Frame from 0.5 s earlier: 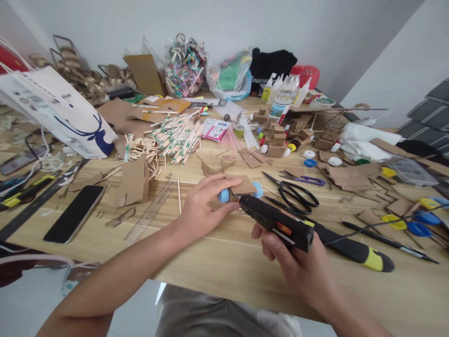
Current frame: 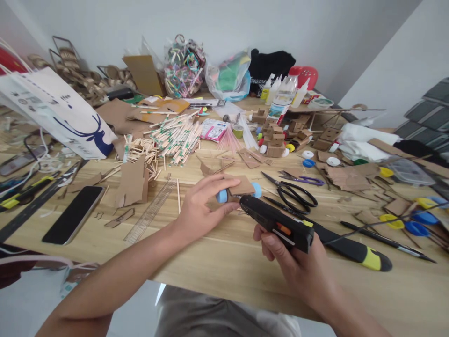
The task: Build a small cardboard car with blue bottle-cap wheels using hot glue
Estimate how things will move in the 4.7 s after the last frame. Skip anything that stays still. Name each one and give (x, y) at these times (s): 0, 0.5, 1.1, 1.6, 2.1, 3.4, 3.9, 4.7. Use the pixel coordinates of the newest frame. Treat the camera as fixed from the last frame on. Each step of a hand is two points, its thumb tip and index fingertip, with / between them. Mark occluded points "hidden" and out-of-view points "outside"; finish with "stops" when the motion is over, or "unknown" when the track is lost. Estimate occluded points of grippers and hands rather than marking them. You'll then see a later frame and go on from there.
black hot glue gun: (279, 226) (283, 226) (284, 227) (290, 226) (293, 226) (292, 226) (291, 227) (335, 227)
right hand: (259, 226)/(262, 244) (263, 226)/(264, 243) (262, 226)/(262, 239) (268, 225)/(267, 239) (268, 223)/(268, 238) (271, 224)/(268, 238) (268, 225)/(267, 239) (289, 222)/(283, 228)

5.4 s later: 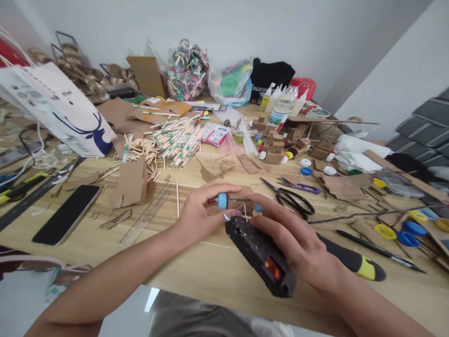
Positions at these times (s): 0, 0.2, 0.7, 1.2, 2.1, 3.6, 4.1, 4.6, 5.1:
cardboard car with blue bottle-cap wheels: (237, 203) (237, 205) (239, 206) (241, 208) (240, 212) (242, 220) stops
black hot glue gun: (260, 255) (257, 256) (256, 257) (259, 261) (261, 271) (278, 274) (305, 241) (304, 238) (302, 233)
left hand: (240, 210)/(244, 191) (241, 214)/(244, 193) (242, 217)/(247, 195) (242, 219)/(249, 197) (239, 224)/(240, 207) (241, 232)/(242, 217) (245, 232)/(242, 213) stops
right hand: (266, 227)/(243, 222) (264, 231)/(243, 223) (266, 230)/(245, 222) (266, 232)/(248, 225) (268, 236)/(251, 231) (278, 243)/(255, 235) (255, 221)/(264, 227) (254, 223)/(264, 228) (253, 220)/(262, 224)

